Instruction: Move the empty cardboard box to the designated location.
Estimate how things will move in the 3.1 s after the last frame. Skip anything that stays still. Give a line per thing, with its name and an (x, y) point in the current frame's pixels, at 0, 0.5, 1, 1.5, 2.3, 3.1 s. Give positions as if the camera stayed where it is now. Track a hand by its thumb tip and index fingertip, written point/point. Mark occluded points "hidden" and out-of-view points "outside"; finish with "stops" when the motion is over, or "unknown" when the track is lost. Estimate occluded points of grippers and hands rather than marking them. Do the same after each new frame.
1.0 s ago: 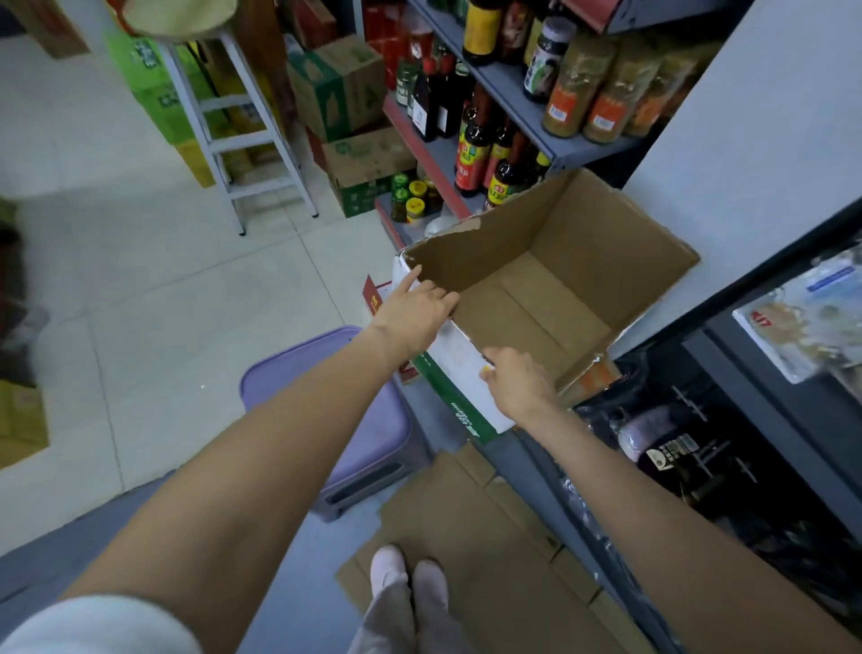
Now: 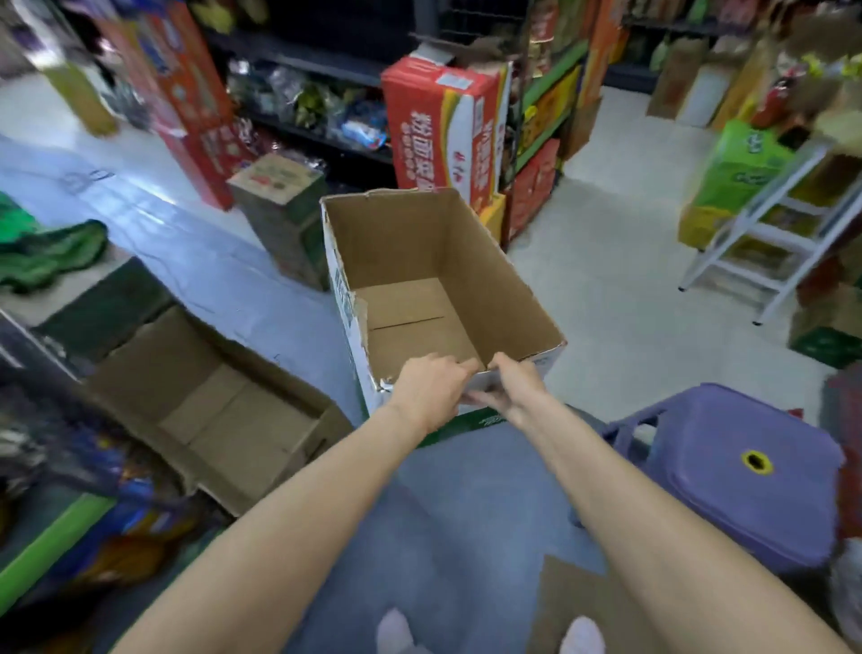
open white and green cardboard box: (428, 307) (177, 361) (156, 379) (143, 377) (148, 375) (179, 367)
left hand: (459, 383)/(466, 368) (266, 421)/(271, 410) (233, 424)/(243, 413) (217, 427)/(228, 411) (220, 419)/(224, 411) (238, 404)/(242, 394)
right hand: (489, 371)/(492, 366) (286, 395)/(295, 388) (252, 397)/(271, 384) (230, 400)/(245, 389) (234, 394)/(259, 378) (263, 387)/(285, 387)

